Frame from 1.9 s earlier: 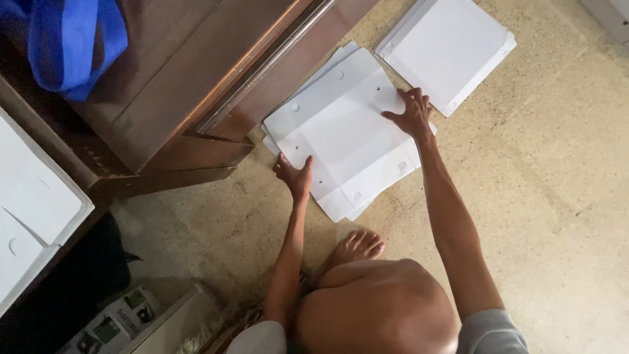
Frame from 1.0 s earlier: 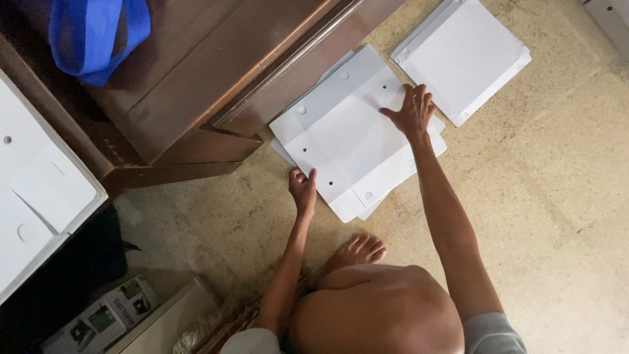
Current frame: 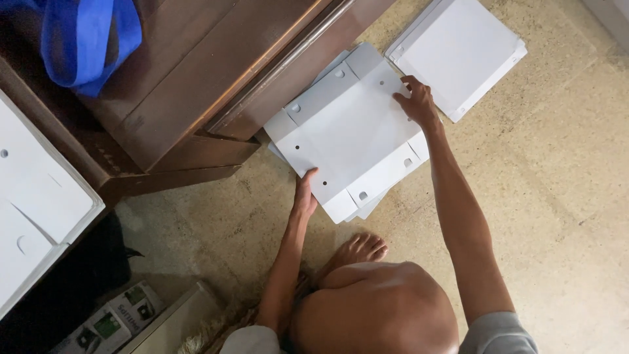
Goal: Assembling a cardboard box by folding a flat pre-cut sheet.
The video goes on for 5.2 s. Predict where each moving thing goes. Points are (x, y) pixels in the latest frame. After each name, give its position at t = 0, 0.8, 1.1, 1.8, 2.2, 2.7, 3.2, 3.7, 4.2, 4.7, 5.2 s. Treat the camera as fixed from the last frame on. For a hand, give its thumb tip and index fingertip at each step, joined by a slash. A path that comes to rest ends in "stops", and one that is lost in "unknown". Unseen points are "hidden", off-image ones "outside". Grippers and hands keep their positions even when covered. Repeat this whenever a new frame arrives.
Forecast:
left hand: (320, 165)/(312, 166) (322, 168)/(310, 163) (318, 166)/(307, 162) (311, 168)/(307, 164) (312, 175)/(315, 171) (319, 176)/(323, 171) (323, 188)/(322, 177) (323, 187)/(329, 183) (334, 192)/(332, 187) (330, 193)/(327, 185) (330, 199)/(335, 194)
right hand: (395, 97)/(400, 80) (398, 91)/(399, 78) (396, 98)/(398, 85) (401, 91)/(401, 74) (405, 90)/(407, 80) (398, 101)/(408, 89) (397, 116)/(411, 102) (397, 114)/(409, 107) (398, 119)/(412, 99) (398, 127)/(410, 102) (403, 125)/(420, 102)

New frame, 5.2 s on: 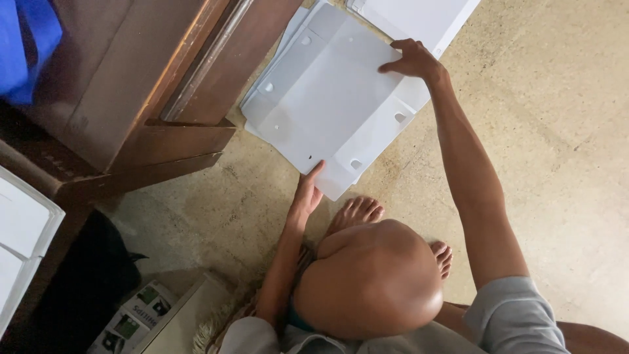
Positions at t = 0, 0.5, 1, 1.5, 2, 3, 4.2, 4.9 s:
white and grey pre-cut cardboard box sheet: (336, 98) (345, 83) (320, 88) (414, 57) (547, 79) outside (609, 142) (507, 174)
left hand: (321, 165)/(326, 160) (316, 148)/(308, 141) (312, 153)/(310, 150) (355, 167)/(339, 132) (386, 155)/(381, 111) (424, 129)/(431, 68) (563, 94)/(569, 45) (475, 158)/(463, 129)
right hand: (382, 74)/(394, 46) (406, 57)/(412, 33) (378, 70)/(386, 47) (487, 26)/outside outside outside (620, 209)/outside (521, 215)/(536, 220)

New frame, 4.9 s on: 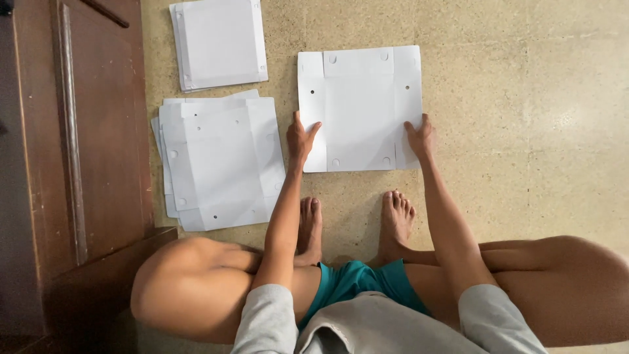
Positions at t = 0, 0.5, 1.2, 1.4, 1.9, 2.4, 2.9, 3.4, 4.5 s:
white and grey pre-cut cardboard box sheet: (360, 109) (358, 110) (357, 109) (359, 108) (392, 88) (391, 66) (360, 99) (350, 105) (341, 104)
left hand: (322, 123)/(298, 112) (321, 124)/(298, 113) (321, 123)/(298, 112) (320, 122)/(298, 111) (347, 112)/(327, 103) (345, 71)/(367, 56) (305, 90)/(307, 94) (307, 100)/(303, 98) (336, 105)/(317, 88)
right hand: (405, 123)/(422, 115) (404, 123)/(416, 117) (404, 123)/(418, 116) (405, 122)/(416, 116) (442, 85)/(458, 62) (368, 124)/(363, 77) (314, 145)/(317, 117) (388, 103)/(399, 90) (366, 114)/(373, 94)

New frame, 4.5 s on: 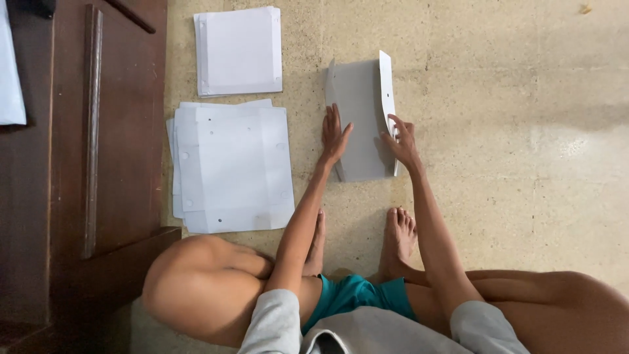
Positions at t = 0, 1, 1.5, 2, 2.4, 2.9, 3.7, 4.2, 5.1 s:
white and grey pre-cut cardboard box sheet: (358, 120) (364, 119) (365, 116) (363, 118) (363, 117) (373, 119) (368, 120) (376, 122) (372, 134)
left hand: (353, 121)/(335, 104) (355, 137)/(339, 113) (347, 157)/(337, 116) (355, 141)/(342, 117) (354, 142)/(343, 118) (339, 134)/(345, 116) (334, 123)/(321, 99) (359, 158)/(354, 131) (331, 134)/(322, 127)
right hand: (382, 132)/(389, 113) (386, 147)/(400, 115) (400, 161)/(401, 114) (386, 147)/(394, 118) (383, 147)/(391, 119) (375, 151)/(391, 146) (382, 142)/(381, 126) (393, 147)/(393, 139) (406, 132)/(423, 113)

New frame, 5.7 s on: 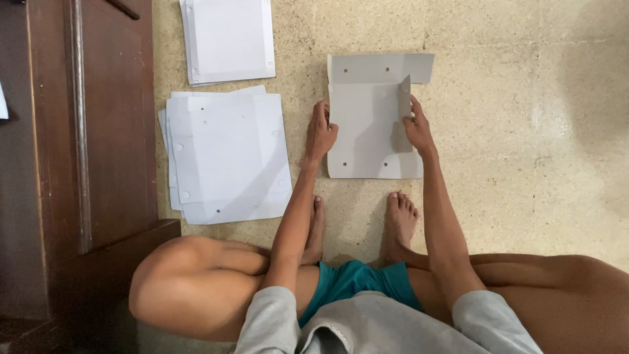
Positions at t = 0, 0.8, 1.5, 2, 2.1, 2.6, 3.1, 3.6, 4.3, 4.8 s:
left hand: (331, 125)/(329, 107) (340, 124)/(335, 82) (347, 109)/(326, 89) (328, 82)/(326, 78) (329, 82)/(329, 78) (347, 108)/(328, 97) (343, 125)/(336, 109) (343, 122)/(336, 110) (333, 130)/(321, 119) (328, 159)/(316, 150)
right hand: (406, 118)/(410, 94) (410, 118)/(413, 95) (403, 119)/(413, 102) (402, 93)/(404, 98) (402, 92)/(404, 97) (393, 113)/(404, 104) (393, 120)/(403, 100) (388, 123)/(397, 99) (391, 138)/(413, 128) (401, 160)/(412, 157)

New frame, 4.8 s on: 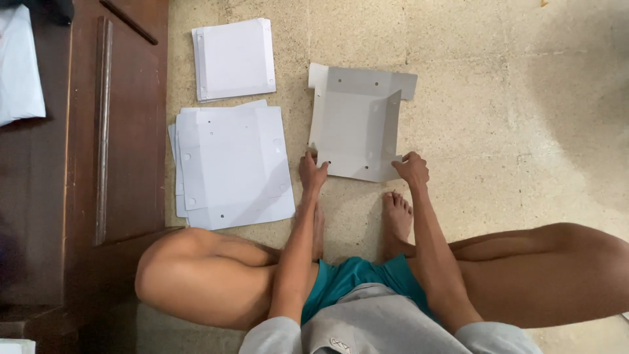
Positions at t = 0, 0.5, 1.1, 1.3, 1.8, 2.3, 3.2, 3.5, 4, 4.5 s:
white and grey pre-cut cardboard box sheet: (356, 124) (358, 118) (358, 118) (354, 117) (351, 116) (350, 113) stops
left hand: (327, 163)/(316, 156) (331, 173)/(325, 162) (330, 157)/(309, 147) (329, 152)/(313, 148) (326, 137)/(316, 139) (323, 129)/(320, 117) (329, 131)/(324, 118) (329, 129)/(323, 117) (322, 128)/(318, 134) (313, 136)/(317, 141)
right hand: (395, 164)/(405, 162) (380, 176)/(385, 162) (383, 165)/(392, 156) (389, 151)/(409, 141) (390, 130)/(393, 142) (383, 126)/(386, 129) (374, 126)/(379, 128) (376, 123)/(383, 120) (336, 131)/(339, 118) (321, 150)/(324, 146)

